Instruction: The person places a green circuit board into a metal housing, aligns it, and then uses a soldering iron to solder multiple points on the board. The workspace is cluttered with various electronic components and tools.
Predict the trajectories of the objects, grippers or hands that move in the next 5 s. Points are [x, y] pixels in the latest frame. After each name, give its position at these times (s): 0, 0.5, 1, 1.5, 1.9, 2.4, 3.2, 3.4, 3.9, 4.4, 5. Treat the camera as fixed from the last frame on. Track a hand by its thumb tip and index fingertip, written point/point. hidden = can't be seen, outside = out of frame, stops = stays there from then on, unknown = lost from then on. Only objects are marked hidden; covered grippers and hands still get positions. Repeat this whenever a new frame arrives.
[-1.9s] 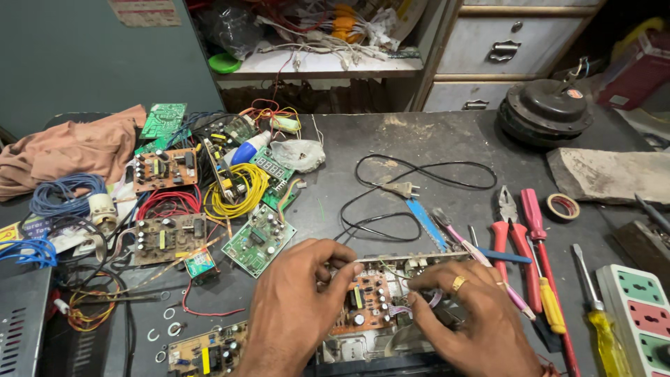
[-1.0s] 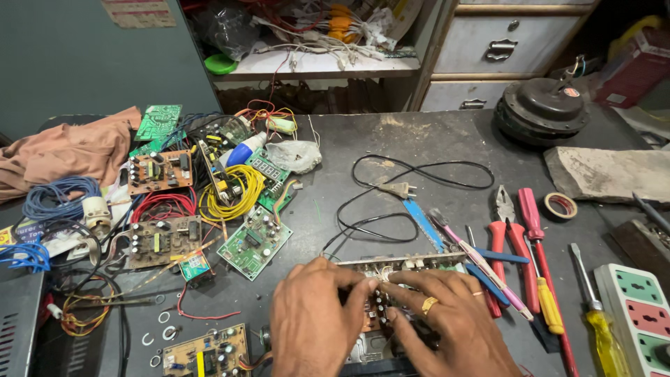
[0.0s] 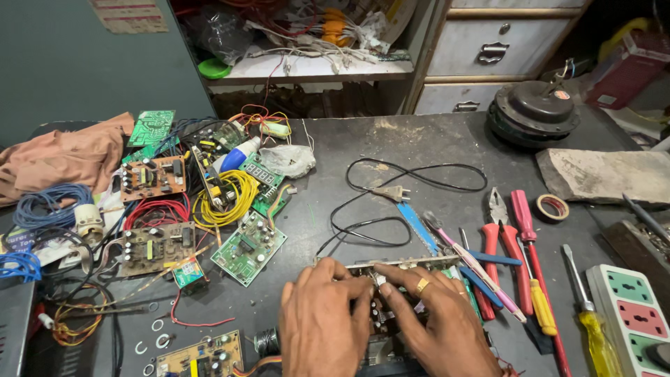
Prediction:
red-handled soldering iron: hidden hidden hidden hidden hidden hidden outside outside outside [591, 209] [454, 276]
left hand: [367, 294]/[370, 278] [372, 292]/[364, 283] [363, 282]/[352, 281] [362, 283]/[352, 284] [365, 282]/[352, 283] [367, 281]/[353, 281] [340, 291]/[328, 289] [363, 284]/[351, 283] stops
right hand: [388, 296]/[380, 264] [383, 290]/[384, 279] [404, 279]/[406, 256] [391, 316]/[369, 270] [386, 319]/[368, 272] [388, 319]/[368, 274] outside/[662, 288] outside outside/[651, 262] [619, 245]/[595, 249] [470, 273]/[465, 265]

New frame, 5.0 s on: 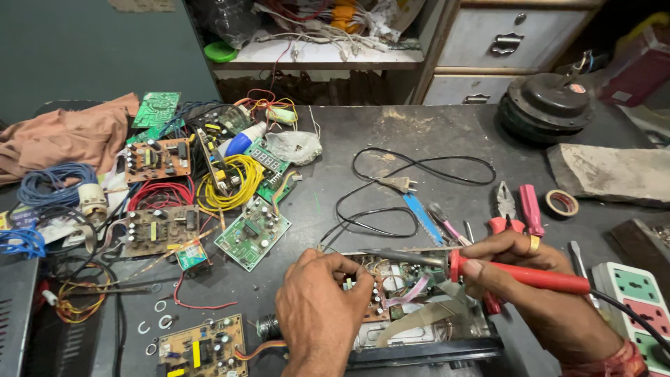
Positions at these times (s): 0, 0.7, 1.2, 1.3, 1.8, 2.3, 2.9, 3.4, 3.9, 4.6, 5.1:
red-handled soldering iron: [468, 267] [464, 267] [456, 269] [456, 269] [456, 269] [455, 270] [453, 271] [459, 269] [456, 270] stops
right hand: [474, 266]/[469, 257] [472, 263]/[468, 264] [463, 265]/[461, 265] [462, 263]/[462, 266] [462, 267]/[460, 266] [463, 267]/[461, 266] [459, 272]/[458, 267] [463, 264]/[465, 263] [457, 262]/[460, 266] [461, 268]/[461, 266] [460, 273]/[459, 268]

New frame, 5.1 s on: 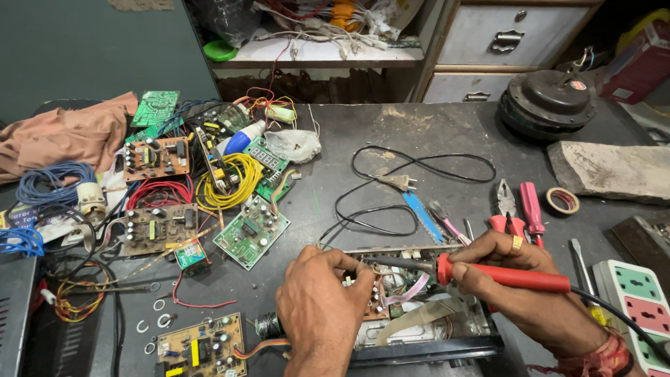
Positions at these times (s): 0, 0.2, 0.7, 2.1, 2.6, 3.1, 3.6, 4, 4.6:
red-handled soldering iron: [453, 270] [451, 271] [485, 250] [472, 261] [452, 266] [451, 267] [450, 268] [462, 260] [471, 259]
right hand: [460, 271]/[459, 267] [460, 276]/[459, 268] [500, 246]/[495, 246] [481, 260]/[481, 256] [461, 263]/[458, 261] [456, 262]/[456, 263] [456, 271]/[455, 264] [470, 259]/[468, 258] [480, 255]/[477, 252]

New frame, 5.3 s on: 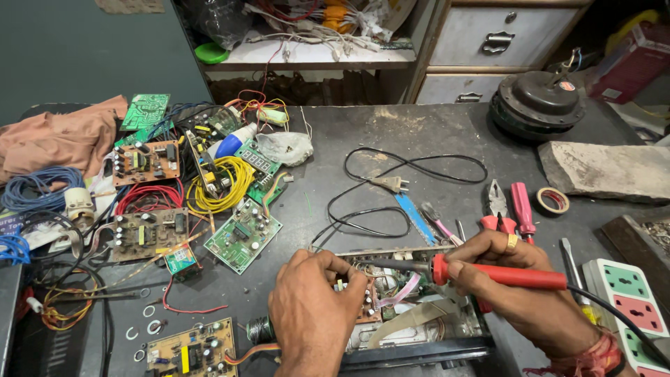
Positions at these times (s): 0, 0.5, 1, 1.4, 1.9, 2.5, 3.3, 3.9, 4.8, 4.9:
red-handled soldering iron: [449, 269] [443, 271] [446, 272] [444, 271] [448, 270] [438, 276] [434, 274] [435, 272] [456, 262] [455, 262]
right hand: [454, 267]/[455, 266] [450, 270]/[451, 270] [453, 271]/[452, 269] [452, 272]/[451, 270] [456, 268]/[457, 269] [446, 279]/[449, 275] [444, 275]/[445, 275] [445, 271]/[446, 274] [465, 258]/[470, 262] [465, 259]/[469, 264]

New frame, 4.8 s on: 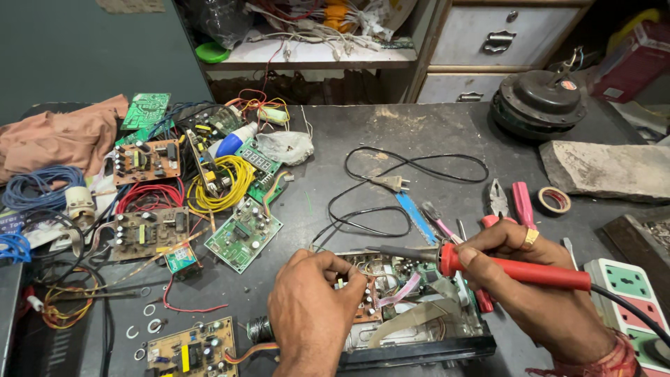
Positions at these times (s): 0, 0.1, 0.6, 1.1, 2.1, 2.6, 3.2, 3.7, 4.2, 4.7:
red-handled soldering iron: [457, 261] [457, 261] [452, 267] [444, 270] [442, 271] [443, 271] [443, 272] [443, 272] [442, 272] [453, 265]
right hand: [467, 257]/[471, 262] [467, 258]/[470, 263] [459, 264]/[463, 266] [452, 268]/[453, 269] [449, 271]/[449, 270] [448, 272]/[447, 269] [452, 273]/[452, 272] [451, 272]/[451, 269] [448, 270]/[449, 271] [458, 261]/[462, 263]

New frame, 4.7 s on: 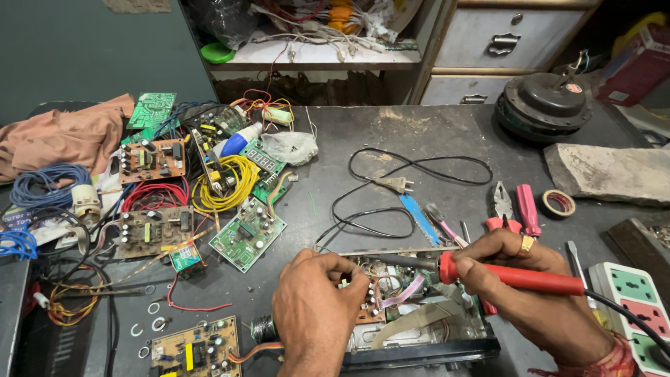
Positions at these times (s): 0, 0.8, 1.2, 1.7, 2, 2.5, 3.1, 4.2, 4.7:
red-handled soldering iron: [456, 268] [485, 247] [526, 219] [562, 206] [561, 208] [475, 259] [449, 271] stops
right hand: [461, 264]/[465, 266] [501, 240]/[491, 239] [549, 216]/[545, 215] [590, 205]/[583, 210] [586, 207]/[583, 212] [486, 253]/[485, 251] [459, 266]/[459, 268] [448, 269]/[453, 270] [449, 269]/[453, 270]

